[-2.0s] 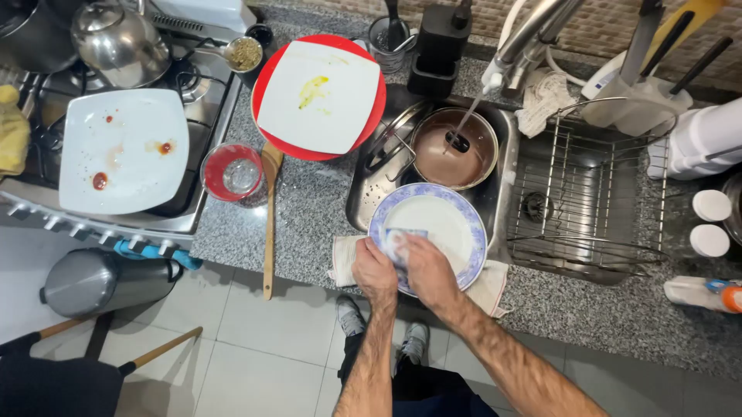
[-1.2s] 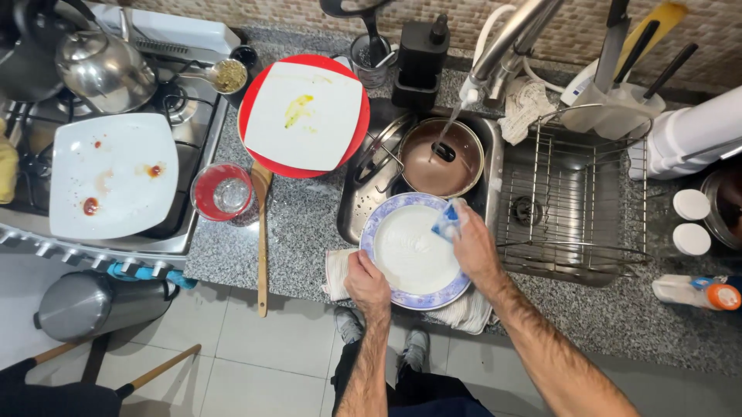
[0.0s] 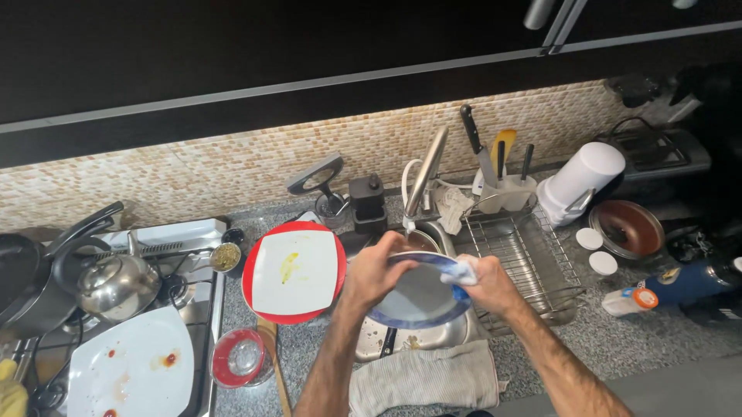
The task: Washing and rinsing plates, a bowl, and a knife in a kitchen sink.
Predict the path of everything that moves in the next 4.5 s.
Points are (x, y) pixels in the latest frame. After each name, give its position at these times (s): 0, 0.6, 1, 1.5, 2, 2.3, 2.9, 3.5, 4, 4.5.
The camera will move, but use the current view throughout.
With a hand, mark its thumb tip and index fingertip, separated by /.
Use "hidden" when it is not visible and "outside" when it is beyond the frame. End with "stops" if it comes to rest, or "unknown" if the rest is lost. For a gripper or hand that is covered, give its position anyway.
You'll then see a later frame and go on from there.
round white plate with blue rim: (419, 291) (425, 293) (419, 293) (416, 298) (416, 288) (409, 305) (400, 312) (403, 280) (418, 270) (412, 258)
blue sponge: (460, 278) (460, 289) (453, 289) (443, 289) (455, 276) (432, 277) (424, 343) (297, 284) stops
left hand: (415, 261)/(404, 245) (391, 278)/(394, 274) (396, 275)/(392, 272) (410, 277)/(402, 275) (370, 276)/(369, 284) (389, 269)/(385, 276) (344, 303)/(352, 305) (351, 286)/(359, 284) (368, 280)/(377, 275) (366, 273)/(374, 271)
right hand: (441, 283)/(445, 275) (446, 282)/(449, 273) (440, 283)/(443, 272) (430, 293)/(438, 281) (438, 279)/(444, 266) (415, 288)/(419, 268) (409, 348)/(408, 324) (371, 270)/(361, 265) (389, 229)/(393, 245) (426, 224)/(431, 222)

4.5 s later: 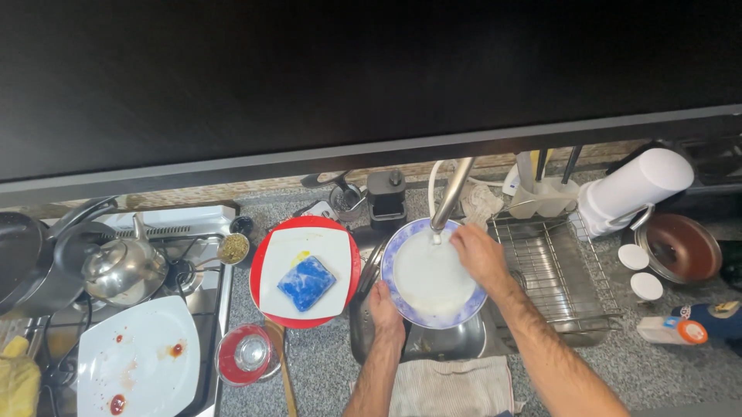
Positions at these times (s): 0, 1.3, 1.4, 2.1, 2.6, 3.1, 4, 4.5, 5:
round white plate with blue rim: (434, 273) (443, 266) (439, 266) (450, 270) (439, 267) (435, 261) (453, 285) (433, 268) (422, 254)
left hand: (381, 283)/(390, 281) (390, 287)/(386, 294) (389, 290)/(385, 289) (403, 276)/(412, 269) (389, 270)/(401, 265) (381, 267)/(394, 264) (392, 286)/(398, 288) (381, 264)/(388, 266) (372, 257)/(380, 259)
right hand: (453, 240)/(458, 237) (490, 257)/(479, 249) (485, 262)/(474, 255) (446, 262)/(468, 231) (441, 281)/(450, 238) (446, 317)/(438, 277) (476, 269)/(472, 269) (468, 259)/(487, 232) (441, 308)/(439, 289)

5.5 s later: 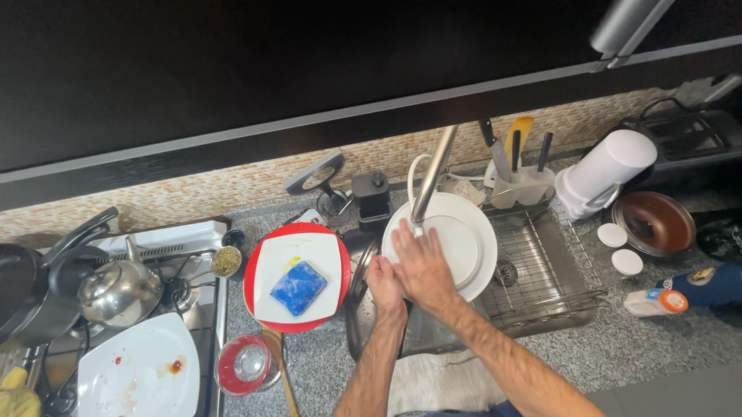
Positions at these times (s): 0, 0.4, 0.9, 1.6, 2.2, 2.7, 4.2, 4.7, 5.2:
round white plate with blue rim: (442, 249) (435, 256) (435, 265) (422, 261) (434, 277) (524, 210) (519, 191) stops
blue sponge: (298, 287) (298, 287) (298, 287) (298, 287) (298, 287) (298, 287) (280, 293) (344, 257) (327, 265)
small white square plate: (298, 275) (298, 275) (298, 275) (298, 275) (298, 275) (298, 275) (290, 275) (271, 281) (342, 302)
left hand: (382, 258)/(391, 257) (373, 259)/(383, 262) (374, 259)/(384, 263) (368, 273)/(377, 272) (388, 314)/(391, 307) (380, 341)/(384, 332) (254, 307)/(238, 307) (225, 302)/(219, 305) (295, 335)/(292, 330)
right hand: (398, 262)/(405, 226) (403, 286)/(394, 247) (403, 265)/(418, 228) (470, 254)/(476, 230) (444, 242)/(440, 237) (552, 174)/(545, 172) (275, 323)/(267, 276) (314, 278)/(352, 244) (396, 281)/(380, 285)

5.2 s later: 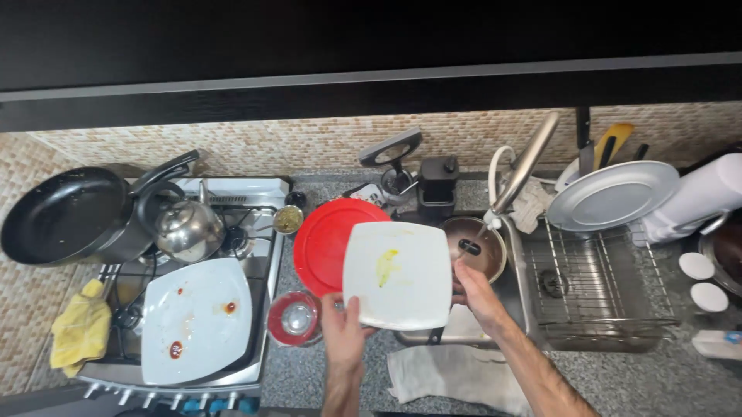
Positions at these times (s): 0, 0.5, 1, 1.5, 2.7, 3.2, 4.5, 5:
blue sponge: (385, 237) (367, 243) stops
small white square plate: (397, 275) (470, 246) (476, 251) (477, 245) (475, 248) (469, 248) (495, 274) (499, 280)
small black-handled knife: (606, 154) (606, 154) (606, 154) (606, 154) hidden hidden (502, 282) (517, 281)
left hand: (355, 297)/(351, 292) (422, 251)/(434, 251) (436, 241)/(443, 247) (432, 236)/(440, 236) (435, 230)/(436, 231) (426, 231)/(429, 233) (451, 249)/(452, 256) (457, 254)/(459, 257)
right hand: (458, 262)/(438, 263) (502, 230)/(493, 220) (494, 255)/(489, 223) (477, 289)/(464, 248) (674, 76)/(687, 68) (738, 156)/(729, 156) (547, 306)/(530, 280) (559, 307)/(545, 278)

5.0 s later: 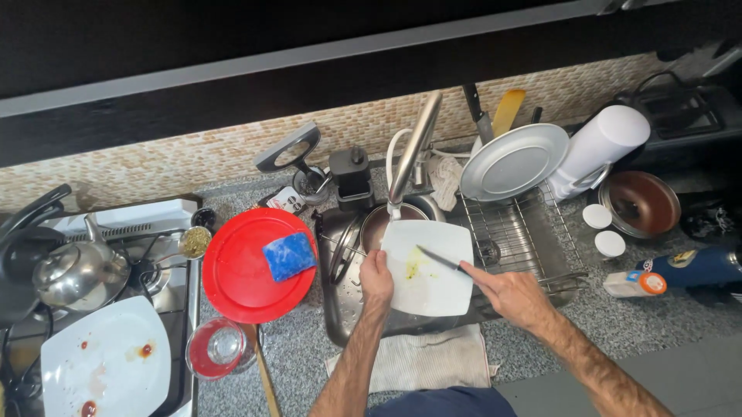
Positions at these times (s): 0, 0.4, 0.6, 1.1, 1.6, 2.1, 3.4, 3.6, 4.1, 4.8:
small white square plate: (427, 268) (429, 263) (423, 259) (413, 257) (401, 265) (398, 273) (400, 275) (402, 274) (395, 282) (394, 274)
small black-handled knife: (449, 263) (443, 281) (438, 285) (423, 295) (433, 298) (428, 307) (412, 308) (408, 309) (408, 295) (412, 283)
left hand: (382, 249)/(386, 251) (383, 247)/(388, 248) (376, 248)/(382, 250) (367, 253)/(373, 253) (356, 264)/(362, 265) (352, 275)/(359, 276) (354, 277)/(362, 276) (356, 276)/(363, 279) (354, 272)/(356, 274) (348, 248)/(348, 250)
right hand: (477, 286)/(461, 260) (473, 303)/(454, 277) (466, 306)/(448, 281) (448, 316)/(436, 294) (453, 325)/(446, 302) (446, 333)/(441, 309) (432, 331)/(425, 309) (429, 333)/(421, 310) (426, 317)/(417, 294) (447, 293)/(433, 276)

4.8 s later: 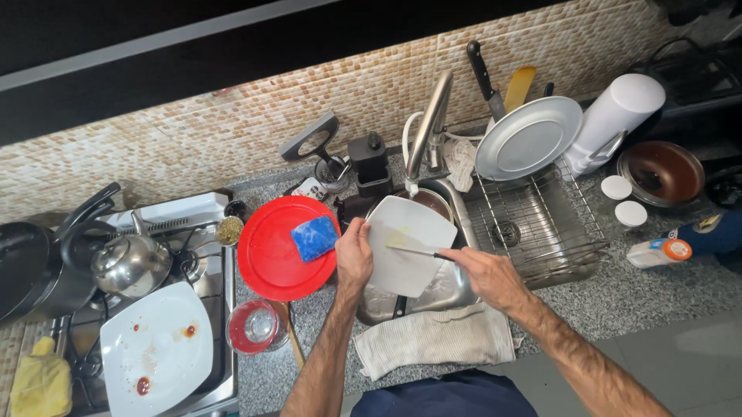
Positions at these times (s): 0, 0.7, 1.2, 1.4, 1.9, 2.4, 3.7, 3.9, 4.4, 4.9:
small black-handled knife: (427, 253) (430, 245) (430, 263) (437, 253) (442, 264) (444, 251) (431, 271) (434, 259) (418, 282) (444, 282)
right hand: (460, 261)/(446, 245) (460, 262)/(448, 245) (469, 278)/(447, 256) (473, 271)/(458, 254) (480, 280)/(458, 257) (476, 268)/(464, 251) (463, 285)/(447, 267) (468, 278)/(453, 260) (451, 296)/(437, 281) (475, 297)/(462, 279)

